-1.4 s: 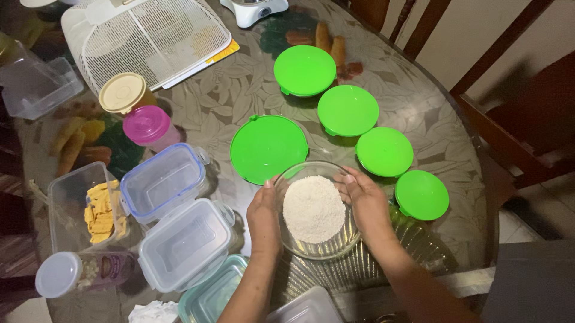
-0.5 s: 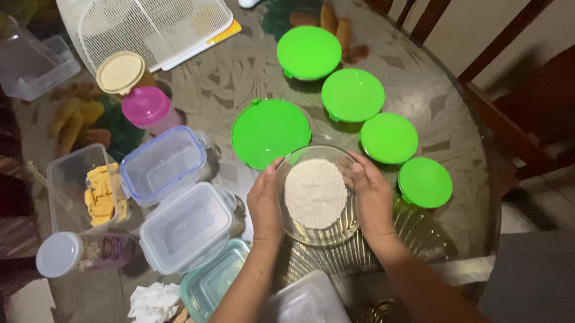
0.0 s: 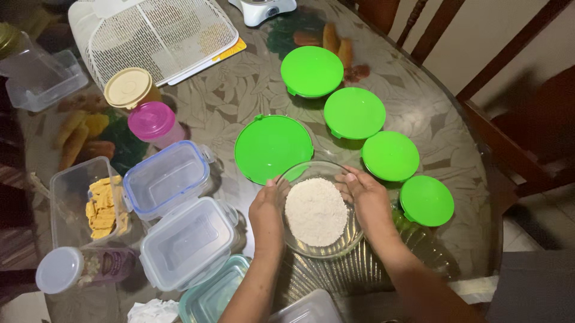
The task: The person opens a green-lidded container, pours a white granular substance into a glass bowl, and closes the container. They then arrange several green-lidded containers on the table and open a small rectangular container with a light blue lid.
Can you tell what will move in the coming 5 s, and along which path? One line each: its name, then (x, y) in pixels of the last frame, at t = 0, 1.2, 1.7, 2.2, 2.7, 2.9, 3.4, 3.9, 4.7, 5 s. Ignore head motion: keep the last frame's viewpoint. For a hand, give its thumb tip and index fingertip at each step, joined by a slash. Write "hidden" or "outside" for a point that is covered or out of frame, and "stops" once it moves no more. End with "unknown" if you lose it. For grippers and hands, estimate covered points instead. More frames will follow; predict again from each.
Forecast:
largest round green lid: (273, 149) (265, 144) (281, 152) (305, 204) (316, 219) (317, 219) (317, 215) (317, 210) stops
left hand: (269, 182)/(284, 175) (225, 136)/(236, 143) (204, 175)/(220, 160) (241, 231)/(246, 206) (260, 243)/(260, 225) (274, 246)/(265, 226) (290, 203)/(263, 182) (284, 186)/(278, 169) (291, 165)/(282, 150) (323, 156)/(319, 157)
right hand: (350, 175)/(343, 167) (286, 125)/(299, 125) (348, 140)/(334, 139) (368, 195)/(358, 187) (376, 217)/(368, 203) (375, 217)/(370, 202) (351, 176)/(354, 171) (347, 168)/(348, 169) (341, 166)/(345, 171) (341, 167)/(344, 169)

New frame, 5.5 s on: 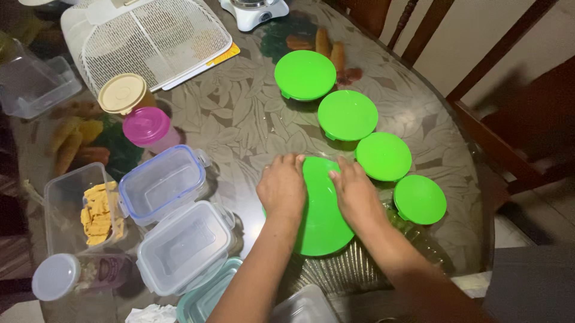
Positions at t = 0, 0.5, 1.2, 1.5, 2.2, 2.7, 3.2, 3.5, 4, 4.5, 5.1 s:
largest round green lid: (314, 206) (318, 208) (323, 203) (322, 199) (294, 166) (276, 133) (267, 120) (257, 105) (234, 76) (240, 54) (252, 35)
left hand: (300, 157)/(295, 160) (308, 178)/(313, 157) (319, 188)/(306, 158) (300, 191)/(278, 167) (265, 183)/(244, 166) (253, 152)/(227, 138) (292, 161)/(237, 137) (281, 143)/(229, 123) (259, 109)/(211, 94) (260, 83)/(213, 69) (259, 56)/(226, 45)
right hand: (331, 172)/(339, 157) (322, 209)/(343, 179) (332, 202)/(349, 173) (342, 198)/(357, 172) (317, 161)/(323, 139) (295, 128)/(300, 109) (297, 140)/(292, 114) (289, 125)/(282, 104) (298, 94)/(290, 73) (301, 90)/(290, 73) (301, 89)/(289, 73)

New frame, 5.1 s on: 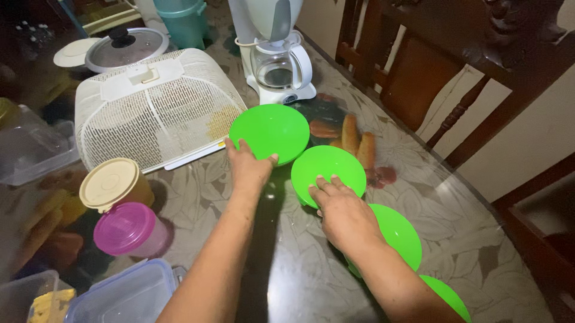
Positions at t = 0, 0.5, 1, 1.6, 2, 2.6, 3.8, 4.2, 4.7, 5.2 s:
largest round green lid: (270, 135) (290, 123) (299, 120) (299, 119) (304, 121) (303, 121) stops
medium green-lidded bowl: (391, 240) (391, 240) (391, 240) (391, 240) (391, 240) (391, 240) (383, 252) (383, 254) (343, 267) (333, 267)
small green-lidded bowl: (444, 300) (444, 300) (444, 300) (444, 300) (444, 300) (444, 300) (444, 300) (444, 300) (444, 300) (427, 319)
left hand: (276, 154)/(239, 136) (286, 143)/(260, 120) (295, 141)/(278, 120) (304, 146)/(296, 128) (311, 133)/(282, 111) (311, 134)/(281, 115) (383, 290)/(343, 239) (380, 275)/(340, 236) (328, 281)/(314, 254) (368, 310)/(308, 242)
right hand: (324, 212)/(310, 187) (324, 211)/(311, 186) (339, 213)/(320, 188) (344, 216)/(326, 194) (342, 152)/(340, 132) (332, 130)/(341, 113) (392, 251)/(397, 216) (401, 252)/(401, 220) (369, 258)/(366, 231) outside/(411, 252)

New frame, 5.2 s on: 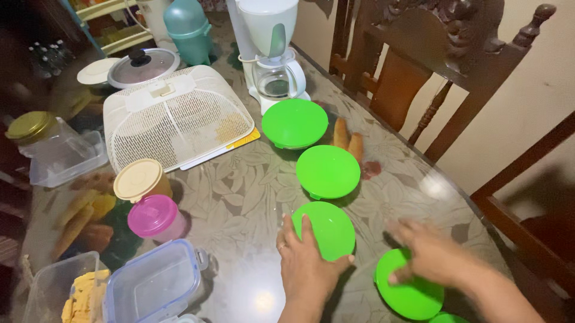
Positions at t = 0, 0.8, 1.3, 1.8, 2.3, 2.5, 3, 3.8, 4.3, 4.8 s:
medium green-lidded bowl: (323, 232) (264, 196) (245, 159) (243, 152) stops
small green-lidded bowl: (409, 284) (401, 279) (403, 288) (364, 280) (273, 213) (267, 199) (262, 185) (265, 185) stops
left hand: (350, 261)/(302, 213) (288, 211)/(248, 182) (265, 174)/(234, 149) (265, 156)/(225, 140) (223, 184)/(220, 181) (228, 187)/(223, 182) (239, 190)/(230, 180) (269, 188)/(253, 167) (278, 192)/(263, 175) (281, 190)/(266, 173)
right hand: (393, 280)/(388, 222) (394, 310)/(384, 240) (403, 279)/(389, 251) (353, 270)/(344, 240) (260, 238)/(261, 185) (254, 222)/(255, 174) (249, 198)/(256, 161) (308, 186)/(316, 159) (312, 191)/(320, 170) (305, 188)/(318, 167)

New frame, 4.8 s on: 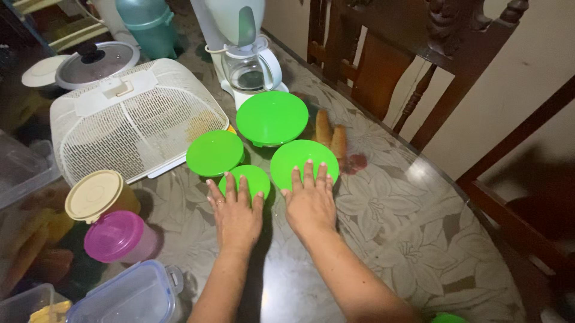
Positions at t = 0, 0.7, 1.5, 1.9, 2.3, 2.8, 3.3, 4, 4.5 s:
small green-lidded bowl: (244, 187) (243, 196) (243, 196) (243, 196) (243, 196) (238, 198) stops
smallest green-lidded bowl: (447, 319) outside outside outside (285, 268) (180, 221) (186, 224) stops
left hand: (259, 194)/(241, 176) (300, 233)/(279, 200) (271, 248)/(249, 205) (317, 276)/(284, 219) (289, 276)/(276, 255) (173, 229)/(166, 223) (173, 227)/(159, 215) (177, 225)/(167, 219) (185, 229)/(161, 218)
right hand: (285, 191)/(298, 167) (311, 224)/(321, 190) outside/(421, 307) outside/(406, 293) (283, 292)/(281, 231) (233, 262)/(222, 196) (246, 250)/(221, 218) (245, 251)/(221, 220) (246, 258)/(221, 225)

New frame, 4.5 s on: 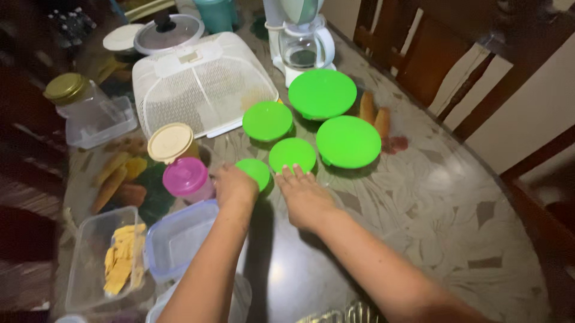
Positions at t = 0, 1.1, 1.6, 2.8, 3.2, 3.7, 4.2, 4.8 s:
small green-lidded bowl: (292, 157) (289, 168) stops
smallest green-lidded bowl: (251, 175) (245, 186) stops
small rectangular container with light blue lid: hidden outside outside outside outside outside outside (312, 313)
left hand: (246, 177)/(226, 165) outside outside outside outside outside outside/(313, 313) outside/(300, 280)
right hand: (300, 204)/(281, 175) outside outside outside outside outside/(340, 311) (343, 319)/(340, 306) (323, 321)/(317, 290)

